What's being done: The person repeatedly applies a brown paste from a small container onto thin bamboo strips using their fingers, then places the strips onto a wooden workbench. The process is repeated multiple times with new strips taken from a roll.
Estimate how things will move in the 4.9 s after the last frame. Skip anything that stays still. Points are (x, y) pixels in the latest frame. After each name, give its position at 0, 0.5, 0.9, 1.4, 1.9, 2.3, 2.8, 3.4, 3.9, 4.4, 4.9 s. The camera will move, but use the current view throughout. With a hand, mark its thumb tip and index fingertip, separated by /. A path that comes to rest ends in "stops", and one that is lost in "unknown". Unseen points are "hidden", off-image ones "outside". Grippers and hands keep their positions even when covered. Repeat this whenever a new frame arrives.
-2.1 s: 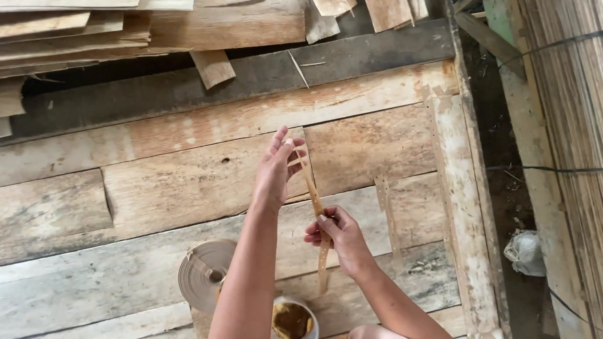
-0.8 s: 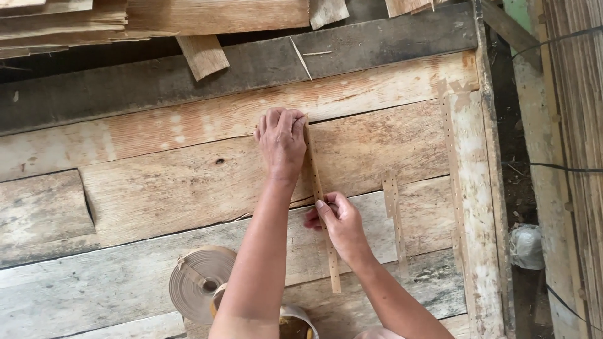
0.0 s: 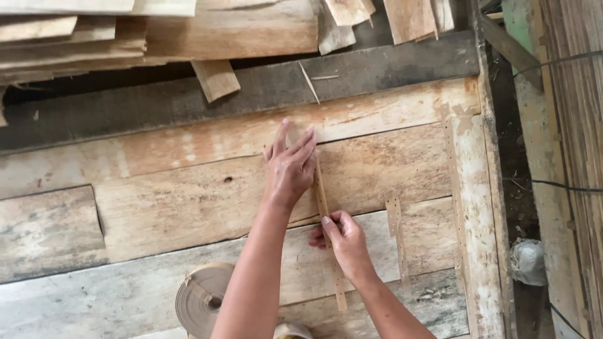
long perforated brown tape strip: (324, 213) (324, 205) (321, 205) (319, 205) (321, 207) (323, 209) (323, 206) (322, 199) (321, 199) (321, 203) (322, 207)
left hand: (316, 152)/(317, 139) (318, 155)/(316, 133) (319, 161)/(316, 134) (321, 176)/(321, 137) (328, 197)/(322, 156) (325, 202)/(330, 175) (334, 210)/(336, 182) (332, 209)/(337, 184) (332, 211)/(337, 184) (334, 222)/(335, 186) (332, 235)/(335, 184)
right hand: (324, 217)/(323, 227) (327, 223)/(328, 228) (324, 232)/(323, 243) (322, 230)/(322, 241) (323, 230)/(322, 241) (323, 228)/(322, 239) (321, 227)/(320, 238) (319, 227)/(320, 243) (318, 231)/(319, 246) (312, 231)/(318, 249) (324, 238)/(325, 249)

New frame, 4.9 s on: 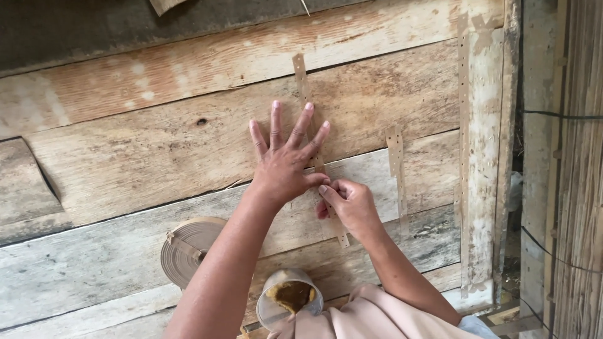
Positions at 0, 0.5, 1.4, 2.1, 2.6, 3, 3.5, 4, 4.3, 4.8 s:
long perforated brown tape strip: (317, 153) (310, 123) (304, 79) stops
short perforated brown tape strip: hidden (386, 134) (357, 146) (355, 149) (366, 154) (388, 158) (390, 159) (375, 160) (387, 157) outside
left hand: (327, 184)/(329, 126) (328, 184)/(318, 117) (323, 138)/(317, 106) (318, 15)/outside (351, 69)/(329, 15) (344, 112)/(331, 75) (328, 119)/(309, 82) (358, 126)/(347, 92) (345, 128)/(337, 91) outside/(349, 320)
right hand: (319, 188)/(321, 200) (345, 150)/(380, 132) (314, 180)/(351, 142) (313, 177)/(347, 149) (345, 174)/(356, 163) (375, 180)/(390, 162) (379, 179)/(393, 165) (364, 175)/(373, 163) (373, 179)/(383, 162) outside

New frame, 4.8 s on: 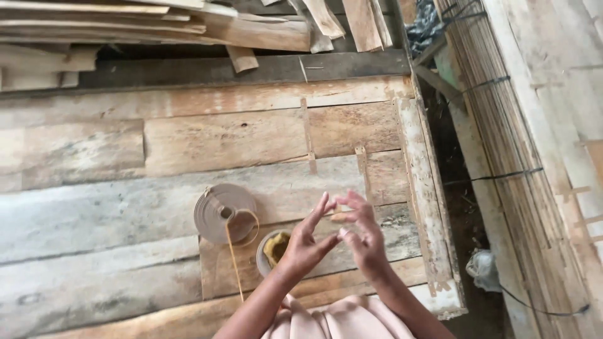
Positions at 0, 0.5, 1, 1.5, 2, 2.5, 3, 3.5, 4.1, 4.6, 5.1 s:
short perforated brown tape strip: (337, 213) (321, 239) (305, 185) (281, 118) (282, 118) (285, 159) (286, 239) (285, 238) (271, 259) (286, 259) (286, 252)
left hand: (342, 236)/(324, 192) (326, 253)/(315, 236) (303, 192)/(303, 192) (281, 127)/(280, 130) (282, 128)/(282, 129) (282, 161)/(284, 163) (287, 263)/(282, 259) (270, 255)/(268, 254) (264, 277)/(258, 269) (274, 271)/(268, 256) (276, 271)/(253, 221)
right hand: (342, 229)/(332, 223) (327, 239)/(319, 232) (345, 160)/(345, 150) (294, 118)/(301, 108) (298, 115)/(301, 108) (308, 154)/(304, 152) (282, 240)/(289, 226) (290, 281)/(270, 251) (289, 285)/(275, 254) (282, 244)/(283, 239) (278, 252)/(281, 242)

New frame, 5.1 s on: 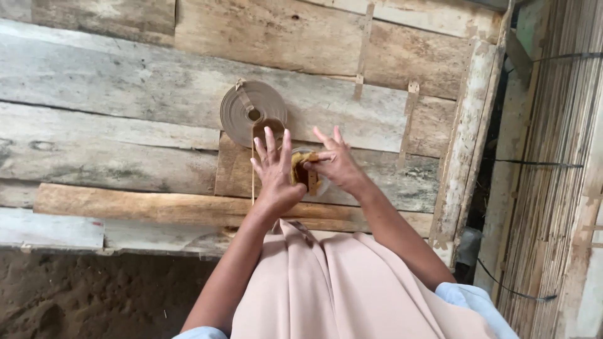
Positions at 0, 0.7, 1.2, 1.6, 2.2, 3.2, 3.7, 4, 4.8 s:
short perforated brown tape strip: (313, 173) (349, 125) (385, 121) (388, 116) (393, 117) (392, 92) (335, 82) (329, 88) (327, 96)
left hand: (297, 189)/(288, 131) (335, 170)/(298, 109) (384, 133)/(388, 131) (379, 132)/(383, 131) (381, 129)/(386, 128) (378, 114)/(379, 98) (313, 85)/(315, 47) (310, 82)/(330, 56) (304, 95)/(335, 79)
right hand: (306, 171)/(309, 162) (334, 134)/(334, 125) (436, 57)/(442, 50) (405, 42)/(420, 25) (403, 45)/(417, 29) (394, 89)/(388, 91) (335, 76)/(329, 79) (326, 85)/(323, 90) (327, 83)/(322, 90)

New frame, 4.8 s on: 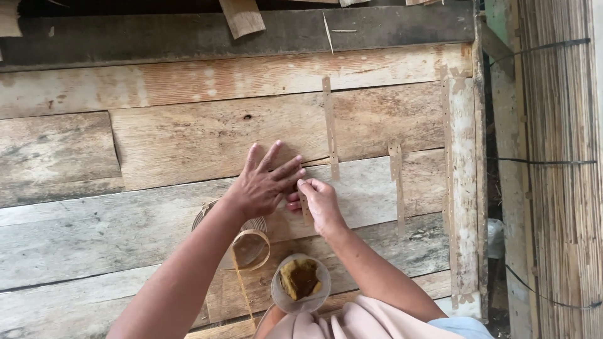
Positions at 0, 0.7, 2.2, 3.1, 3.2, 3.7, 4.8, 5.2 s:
short perforated brown tape strip: (303, 193) (309, 199) hidden hidden hidden hidden hidden (300, 177)
left hand: (279, 196)/(306, 172) (282, 196)/(307, 175) (312, 142)/(320, 123) (334, 123)/(329, 94) (327, 120)/(323, 92) (299, 123)/(299, 99) (326, 127)/(315, 100) (312, 127)/(297, 94)
right hand: (299, 180)/(296, 188) (299, 183)/(300, 190) (300, 179)/(312, 186) (311, 194)/(312, 195) (311, 194)/(312, 194) (309, 186)/(313, 188) (318, 185)/(319, 192) (322, 183)/(320, 183)

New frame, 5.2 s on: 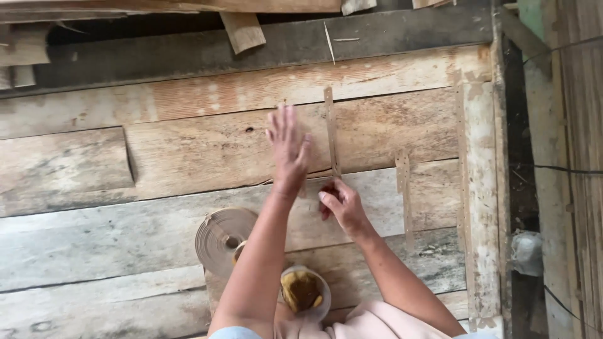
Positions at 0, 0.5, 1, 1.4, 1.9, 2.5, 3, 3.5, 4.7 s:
roll of brown paper tape: (231, 242) (231, 242) (231, 242) (231, 242) (245, 270) (453, 202) (421, 182) (427, 193) (427, 193)
small brown tape scrap: hidden (329, 272) (291, 333) (215, 304) (183, 305) (382, 192) (380, 174) (304, 177) (300, 231)
left hand: (310, 137)/(293, 105) (326, 298)/(294, 255) outside/(297, 334) (235, 324)/(224, 307) (212, 327)/(198, 302) (369, 223)/(383, 200) (364, 206)/(380, 180) (313, 211)/(309, 187) (309, 254)/(307, 235)
right hand: (320, 194)/(319, 193) (332, 282)/(330, 256) (293, 335)/(277, 309) (221, 302)/(217, 268) (222, 323)/(236, 286) (419, 232)/(438, 210) (401, 188)/(402, 173) (363, 205)/(354, 197) (349, 288)/(351, 275)

